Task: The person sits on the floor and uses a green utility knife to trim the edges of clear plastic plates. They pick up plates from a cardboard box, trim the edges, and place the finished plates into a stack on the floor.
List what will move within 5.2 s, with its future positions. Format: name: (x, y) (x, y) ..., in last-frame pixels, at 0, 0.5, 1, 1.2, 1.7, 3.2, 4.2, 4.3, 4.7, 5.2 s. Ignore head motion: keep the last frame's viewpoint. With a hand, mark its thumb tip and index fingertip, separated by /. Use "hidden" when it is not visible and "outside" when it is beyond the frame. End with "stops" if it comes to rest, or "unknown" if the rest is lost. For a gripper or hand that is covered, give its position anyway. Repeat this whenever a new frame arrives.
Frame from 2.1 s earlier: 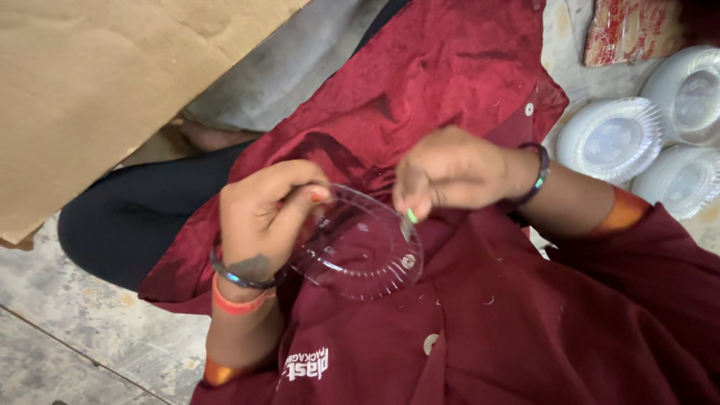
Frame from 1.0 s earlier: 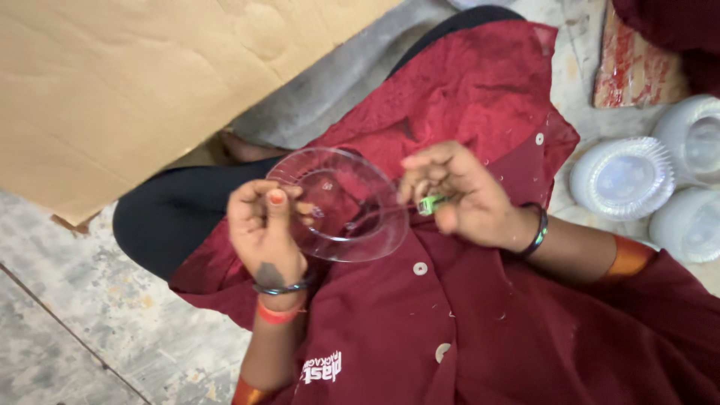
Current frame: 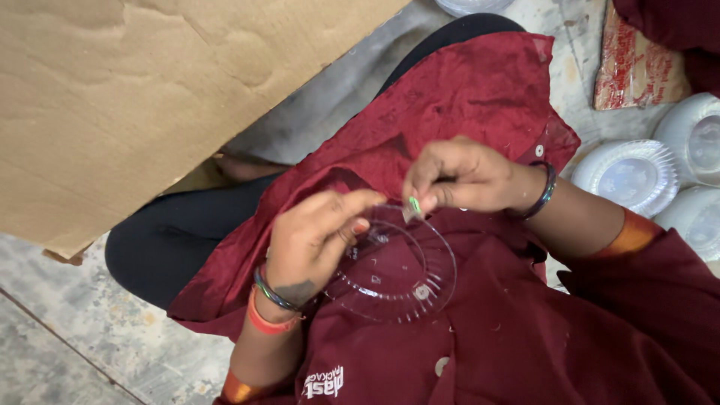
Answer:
green utility knife: (414, 207) (414, 228) (382, 185) (392, 221) (439, 259) outside outside outside outside outside
clear plastic plate: (387, 262) (371, 268) (360, 270) (363, 281) (360, 285) outside outside stops
left hand: (359, 217)/(376, 195) (346, 224)/(357, 204) (358, 221)/(345, 209) (365, 237)/(351, 223) (359, 239)/(347, 231) outside outside outside outside outside
right hand: (424, 202)/(422, 195) (427, 225)/(433, 221) (394, 181)/(388, 176) (403, 216)/(402, 212) (446, 256)/(443, 252) outside outside outside outside outside

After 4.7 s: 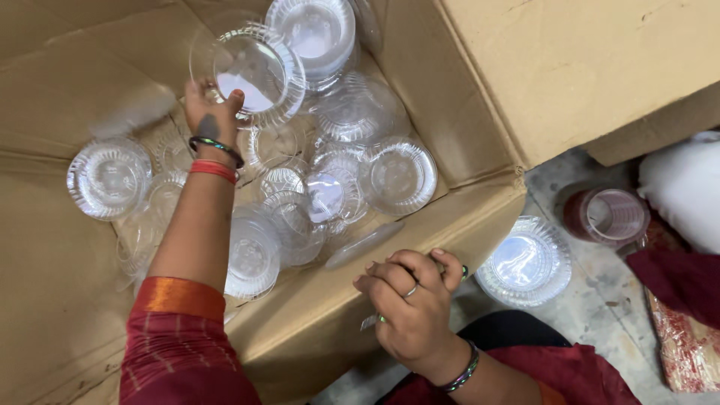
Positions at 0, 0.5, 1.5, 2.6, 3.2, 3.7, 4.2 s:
green utility knife: (422, 292) (414, 296) (463, 289) (477, 282) (468, 284) (457, 281) (492, 353)
clear plastic plate: (248, 74) (207, 155) stops
stack of clear plastic plates: (398, 175) (404, 176) (503, 213) (557, 202) (535, 201) (503, 197) (630, 324)
clear plastic plate: (358, 110) (358, 110) (358, 110) (360, 112) (362, 118) (368, 94) (269, 387)
left hand: (241, 93)/(235, 84) (388, 164)/(360, 150) (298, 116)/(321, 97) (351, 134)/(362, 113) (355, 135)/(349, 115) (355, 128)/(357, 107) outside/(224, 394)
right hand: (382, 299)/(359, 281) (377, 300)/(359, 282) (503, 246)/(506, 222) (546, 241)/(534, 229) (529, 239)/(517, 227) (506, 229)/(499, 217) (588, 304)/(595, 242)

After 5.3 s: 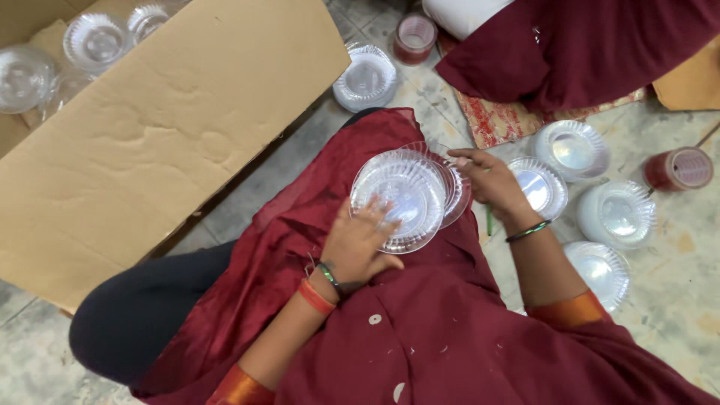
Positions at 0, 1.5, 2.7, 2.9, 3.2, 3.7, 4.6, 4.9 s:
green utility knife: (488, 214) (383, 136) (362, 207) (372, 175) (357, 164) (345, 140) (344, 179) (334, 152)
stack of clear plastic plates: (414, 194) (369, 192) stops
clear plastic plate: (397, 202) (333, 188) (281, 147) (277, 164) (239, 163) (229, 187) (267, 189) (282, 193)
left hand: (389, 253)/(387, 219) (277, 166)/(292, 144) (242, 181)/(193, 166) (234, 176)/(192, 157) (189, 180)/(150, 152) (181, 203)/(132, 177) (225, 198)/(194, 170) (235, 198)/(204, 169)
right hand: (457, 166)/(449, 156) (345, 138)/(334, 112) (338, 199)/(361, 132) (346, 178)/(346, 119) (365, 107)/(340, 111) (352, 136)/(342, 144) (346, 236)/(337, 171) (348, 227)/(331, 152)

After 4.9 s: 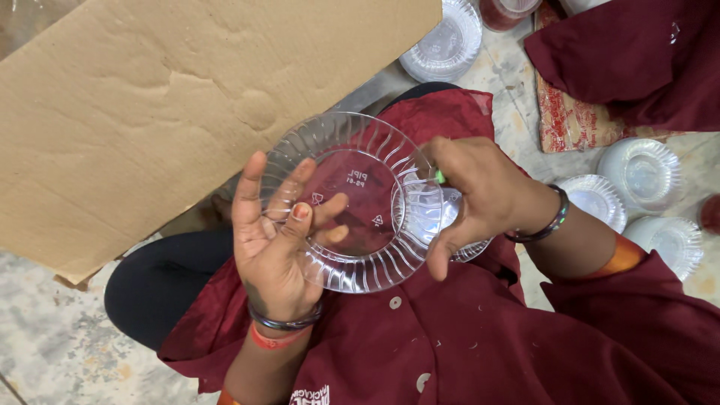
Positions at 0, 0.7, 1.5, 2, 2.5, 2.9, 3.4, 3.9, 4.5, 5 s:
green utility knife: (439, 177) (433, 170) (428, 171) (418, 160) (406, 150) (399, 144) (391, 139) (387, 164) (411, 158) (407, 179)
clear plastic plate: (350, 201) (337, 184) (329, 179) (327, 181) (314, 170) (310, 167) (305, 160) (294, 148) (309, 209) (315, 211)
left hand: (300, 208)/(258, 156) (293, 201)/(238, 159) (287, 199)/(234, 159) (283, 202)/(228, 165) (278, 195)/(220, 165) (279, 194)/(221, 166) (279, 190)/(222, 165) (274, 187)/(219, 168) (263, 205)/(214, 153) (274, 208)/(232, 162)
right hand: (443, 278)/(432, 173) (420, 255)/(438, 168) (418, 234)/(431, 161) (407, 255)/(418, 151) (396, 229)/(410, 152) (388, 220)/(403, 150) (383, 234)/(392, 129) (362, 212)/(388, 160) (414, 257)/(395, 158) (406, 262)/(413, 177)

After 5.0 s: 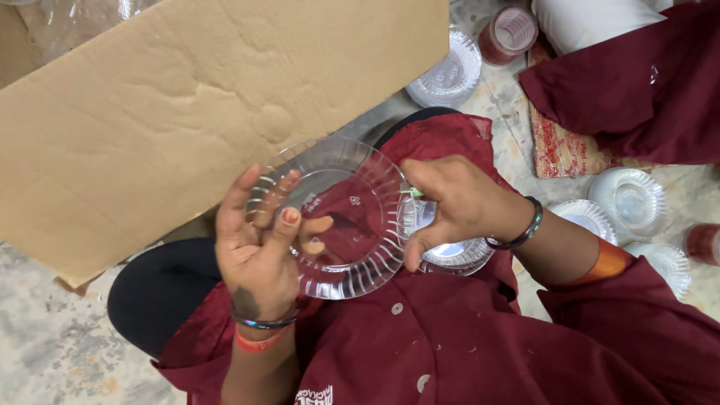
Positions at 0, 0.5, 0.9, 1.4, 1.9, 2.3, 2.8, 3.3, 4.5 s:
green utility knife: (415, 192) (416, 203) (411, 205) (405, 204) (407, 191) (392, 200) (397, 188) (393, 185) (518, 89)
clear plastic plate: (328, 218) (320, 210) (316, 205) (312, 196) (315, 194) (304, 183) (312, 172) (310, 164) (443, 78)
left hand: (291, 213)/(253, 168) (285, 213)/(240, 170) (278, 212)/(228, 171) (276, 208)/(221, 175) (280, 204)/(231, 170) (272, 199)/(213, 172) (284, 192)/(229, 169) (292, 183)/(239, 162) (374, 197)/(369, 189)
right hand: (413, 271)/(421, 190) (405, 257)/(422, 189) (397, 246)/(414, 190) (390, 256)/(405, 188) (393, 253)/(404, 188) (376, 229)/(392, 184) (374, 242)/(382, 174) (370, 229)/(396, 183) (493, 86)/(511, 74)

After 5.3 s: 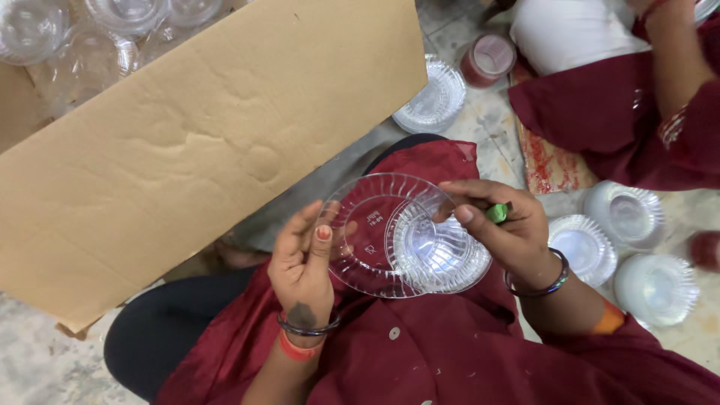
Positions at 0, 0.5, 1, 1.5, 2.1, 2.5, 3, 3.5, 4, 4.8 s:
green utility knife: (497, 213) (470, 227) (458, 209) (446, 292) (435, 290) (444, 322) (429, 307) (439, 295) (431, 372) (548, 159)
clear plastic plate: (388, 235) (346, 212) (357, 264) (386, 341) (377, 352) (371, 355) (361, 352) (358, 344) (335, 337) (545, 95)
left hand: (323, 230)/(316, 204) (284, 241)/(249, 208) (306, 261)/(296, 212) (336, 324)/(331, 271) (321, 342)/(307, 293) (312, 346)/(294, 298) (305, 348)/(283, 299) (305, 347)/(278, 299) (292, 341)/(259, 299) (396, 251)/(371, 232)
right hand: (465, 214)/(448, 186) (433, 217)/(428, 174) (468, 205)/(435, 186) (455, 290)/(445, 296) (450, 294)/(445, 301) (447, 335)/(452, 327) (444, 309)/(439, 312) (442, 306)/(439, 314) (446, 359)/(442, 355) (551, 126)/(570, 114)

